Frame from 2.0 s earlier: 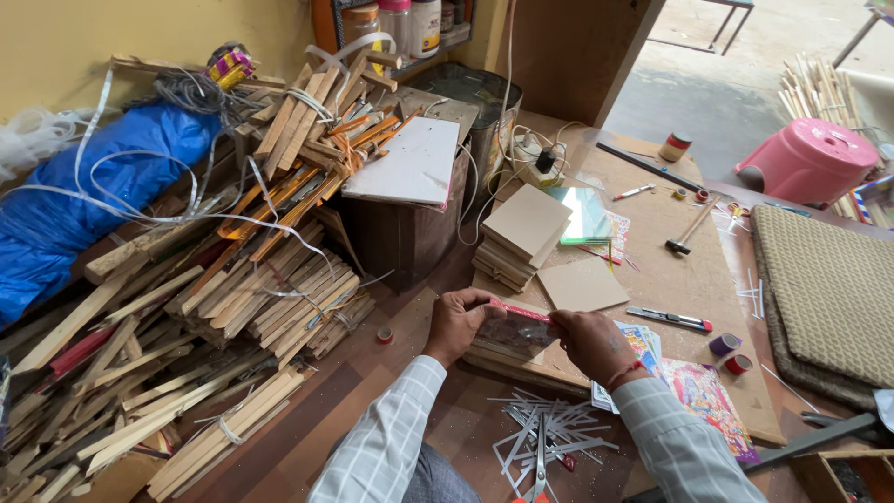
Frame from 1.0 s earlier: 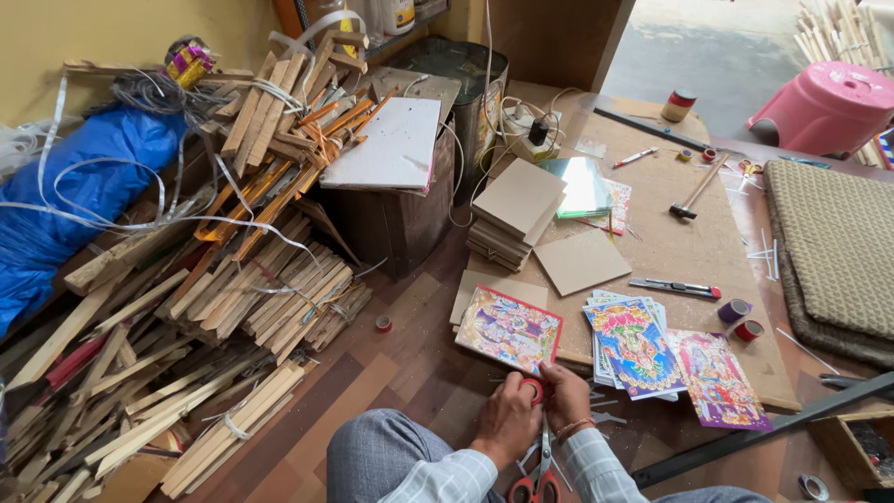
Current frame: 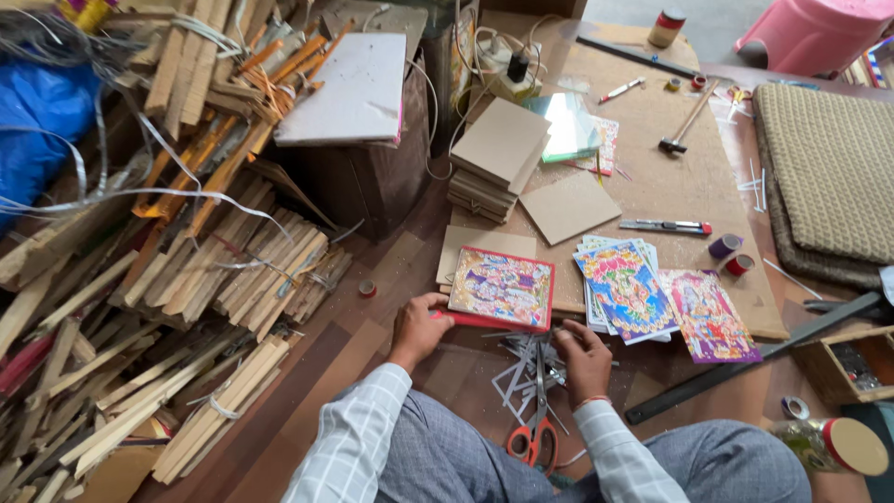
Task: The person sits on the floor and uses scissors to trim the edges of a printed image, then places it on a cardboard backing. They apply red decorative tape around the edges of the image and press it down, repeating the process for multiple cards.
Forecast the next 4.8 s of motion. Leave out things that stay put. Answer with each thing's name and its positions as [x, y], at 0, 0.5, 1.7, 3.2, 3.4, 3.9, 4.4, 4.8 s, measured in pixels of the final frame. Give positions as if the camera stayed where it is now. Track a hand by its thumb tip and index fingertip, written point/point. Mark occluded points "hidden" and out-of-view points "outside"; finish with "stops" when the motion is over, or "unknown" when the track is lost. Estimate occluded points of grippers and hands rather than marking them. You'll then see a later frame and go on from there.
deity picture card with red taped border: [501, 288] [505, 289] [504, 289] [527, 249] [506, 238] [518, 260] [518, 266] [520, 270]
red tape roll: hidden hidden hidden [529, 332] hidden hidden hidden [557, 272]
left hand: [451, 319]/[446, 298] [458, 313]/[450, 302] [458, 308]/[452, 305] [463, 296]/[466, 306] [458, 293]/[461, 302] [510, 252]/[515, 235] [518, 247]/[516, 250] [523, 246]/[515, 251]
right hand: [561, 327]/[561, 317] [549, 330]/[551, 323] [551, 327]/[556, 321] [527, 300]/[526, 296] [555, 264]/[555, 254] [544, 262]/[540, 256] [533, 259]/[538, 260] [535, 248]/[541, 259]

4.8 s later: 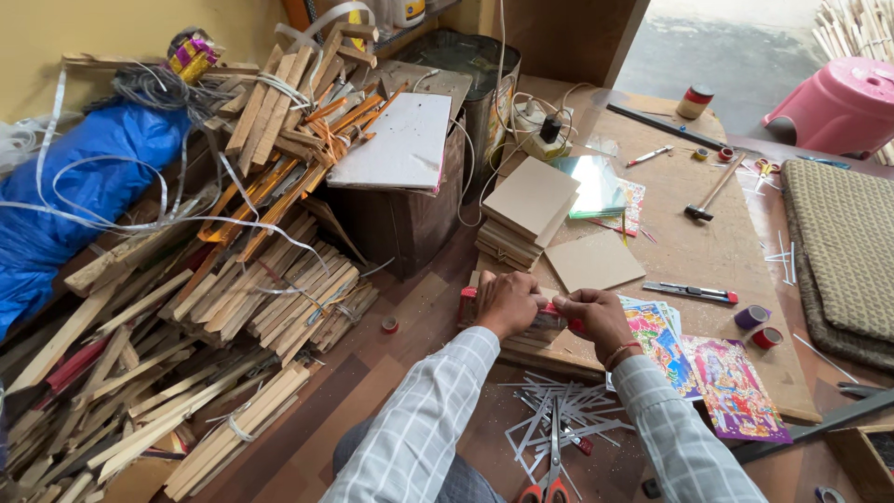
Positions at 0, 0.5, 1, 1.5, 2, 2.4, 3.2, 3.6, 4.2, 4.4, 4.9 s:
deity picture card with red taped border: [541, 320] [513, 316] [516, 315] [487, 313] [490, 316] [495, 322] [482, 314] [477, 309] [500, 311] [499, 311] [515, 339]
red tape roll: [577, 326] [577, 325] [578, 324] [578, 321] [579, 320] [584, 319] [565, 323] [578, 320] [558, 360] [552, 373] [536, 404]
left hand: [545, 297]/[537, 300] [490, 278]/[477, 281] [479, 281]/[478, 291] [472, 278]/[473, 288] [470, 286]/[466, 268] [473, 301]/[481, 292] [560, 322]/[562, 314] [551, 315]/[547, 313] [468, 288]/[468, 277] [468, 283]/[461, 274] [494, 354]/[501, 347]
right hand: [557, 300]/[562, 311] [556, 298]/[560, 311] [562, 300]/[566, 312] [504, 330]/[495, 297] [500, 304]/[496, 294] [509, 309]/[507, 292] [577, 290]/[564, 300] [563, 294]/[584, 284] [546, 307]/[550, 296] [540, 317]/[540, 316] [541, 349]/[531, 355]

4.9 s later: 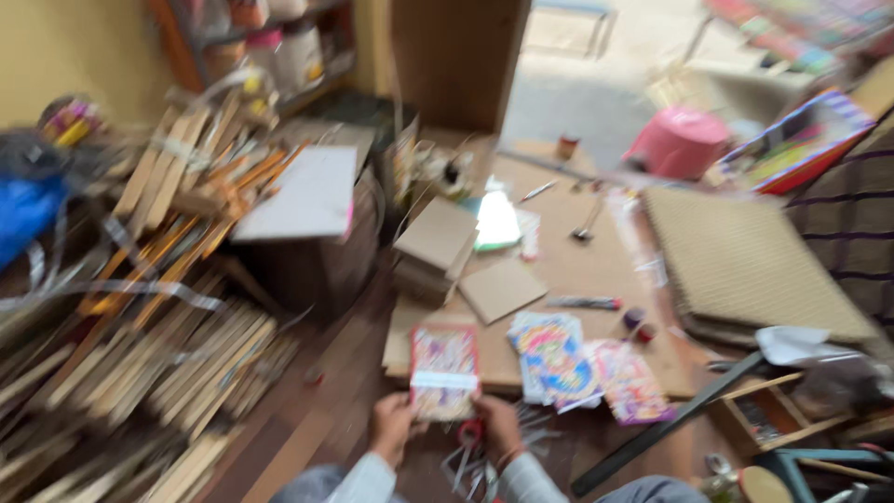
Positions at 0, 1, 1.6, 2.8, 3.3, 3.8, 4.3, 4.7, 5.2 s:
deity picture card with red taped border: [444, 372] [448, 364] [451, 364] [451, 365] [450, 366] [451, 367] [458, 358] stops
red tape roll: [471, 433] [445, 434] hidden hidden hidden hidden hidden hidden hidden
orange-handled scissors: [476, 469] [476, 469] [476, 469] [476, 469] [476, 469] [476, 469] [472, 498] [477, 469] [443, 475]
left hand: [425, 391]/[431, 383] [457, 450]/[445, 441] [421, 422]/[395, 413] [424, 413]/[417, 416] [423, 413]/[418, 416] [427, 414]/[428, 423] [446, 398]/[444, 401] [444, 395]/[442, 400] [446, 389]/[444, 394]
right hand: [469, 377]/[460, 385] [472, 381]/[465, 386] [484, 378]/[476, 388] [488, 410]/[489, 403] [489, 404]/[492, 395] [432, 403]/[456, 402] outside [457, 491]/[472, 480] [462, 472]/[465, 475]

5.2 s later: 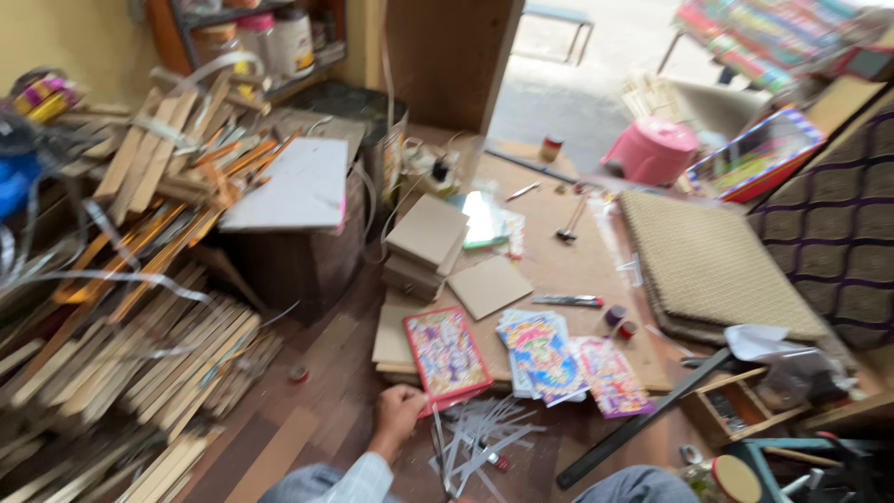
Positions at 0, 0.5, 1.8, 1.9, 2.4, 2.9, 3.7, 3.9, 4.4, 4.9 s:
deity picture card with red taped border: [447, 355] [447, 355] [447, 355] [447, 355] [447, 355] [475, 334] [449, 337] [448, 338] [461, 338] [457, 339]
red tape roll: hidden hidden [380, 372] [384, 372] [389, 342] [387, 342] [379, 341] stops
orange-handled scissors: [444, 468] [448, 476] [455, 489] [459, 491] [455, 483] stops
left hand: [431, 386]/[429, 391] [429, 394]/[428, 398] [397, 371]/[383, 351] [400, 371]/[372, 340] [406, 356]/[380, 310] [393, 342]/[372, 320] [431, 316]/[430, 316] [425, 316]/[426, 316] [451, 328]/[440, 322] [448, 317]/[435, 316]
right hand: [448, 468]/[450, 472] [451, 480]/[434, 484] outside/[476, 495] outside/[477, 494] [460, 410]/[450, 410] [491, 361]/[501, 359] [483, 316]/[478, 316] [483, 328]/[478, 322] [472, 322]/[468, 325] [463, 319]/[460, 323]

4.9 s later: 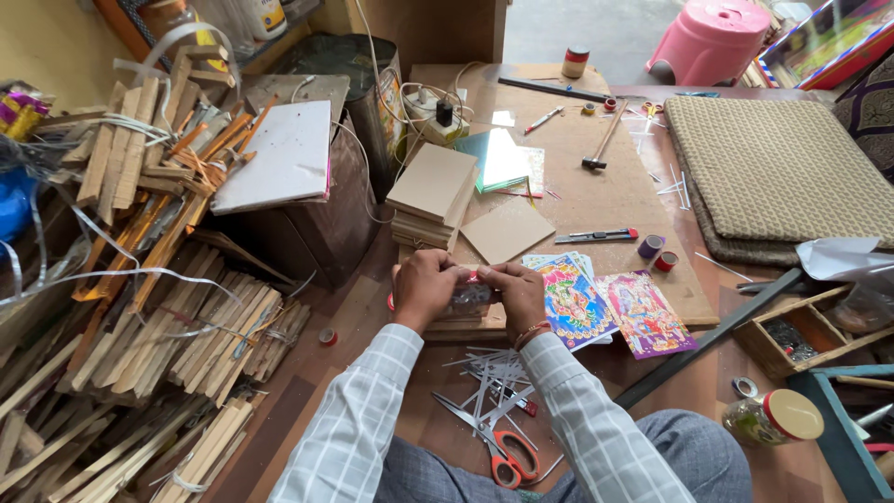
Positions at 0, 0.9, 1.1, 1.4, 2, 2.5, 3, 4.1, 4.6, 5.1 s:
utility knife with red end: [598, 236] [598, 236] [598, 236] [598, 236] [598, 236] [598, 244] [595, 242] [498, 310] [494, 300] [487, 316]
left hand: [466, 270]/[454, 270] [439, 271]/[441, 272] [441, 268]/[444, 271] [439, 266]/[445, 271] [436, 265]/[441, 269] [425, 273]/[431, 280] [430, 268]/[436, 276] [444, 263]/[450, 270] [447, 267]/[452, 271] [451, 268]/[455, 274]
right hand: [484, 269]/[483, 274] [499, 261]/[497, 260] [491, 269]/[507, 252] [453, 295]/[444, 275] [515, 277]/[511, 266] [610, 252]/[598, 234] [597, 245]/[599, 237] [502, 333]/[501, 288] [503, 325]/[497, 280] [491, 342]/[489, 288]

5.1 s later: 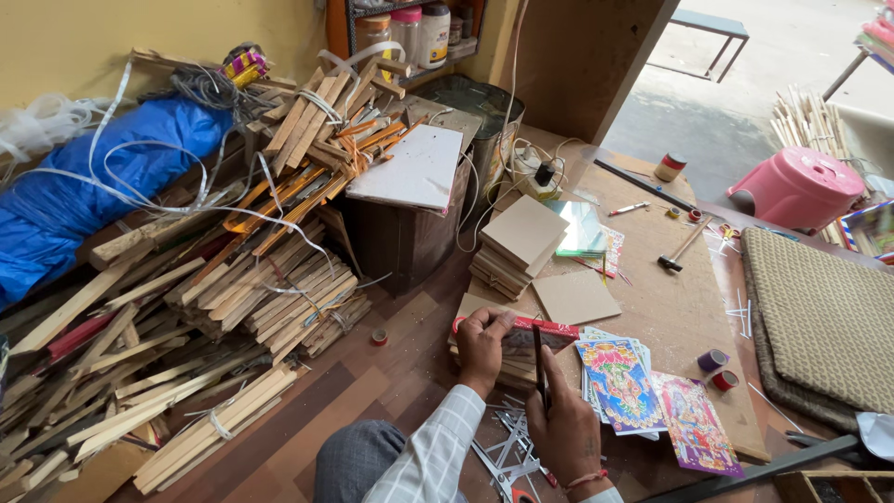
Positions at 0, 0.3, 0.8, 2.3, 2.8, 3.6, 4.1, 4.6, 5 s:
utility knife with red end: [541, 369] [539, 371] [531, 408] hidden hidden hidden hidden hidden hidden
left hand: [511, 312]/[512, 319] [511, 312]/[512, 321] [509, 312]/[511, 320] [517, 303]/[508, 306] [511, 322]/[523, 307] [522, 318]/[516, 299] [516, 316]/[525, 301] [507, 323]/[534, 305] [508, 324]/[537, 307]
right hand: [533, 395]/[548, 343] [532, 395]/[545, 342] [524, 421]/[535, 411] [539, 332]/[540, 314] [536, 322]/[537, 310] [539, 323]/[551, 311] [494, 370]/[508, 371] [477, 378]/[501, 373] [490, 385]/[501, 377]

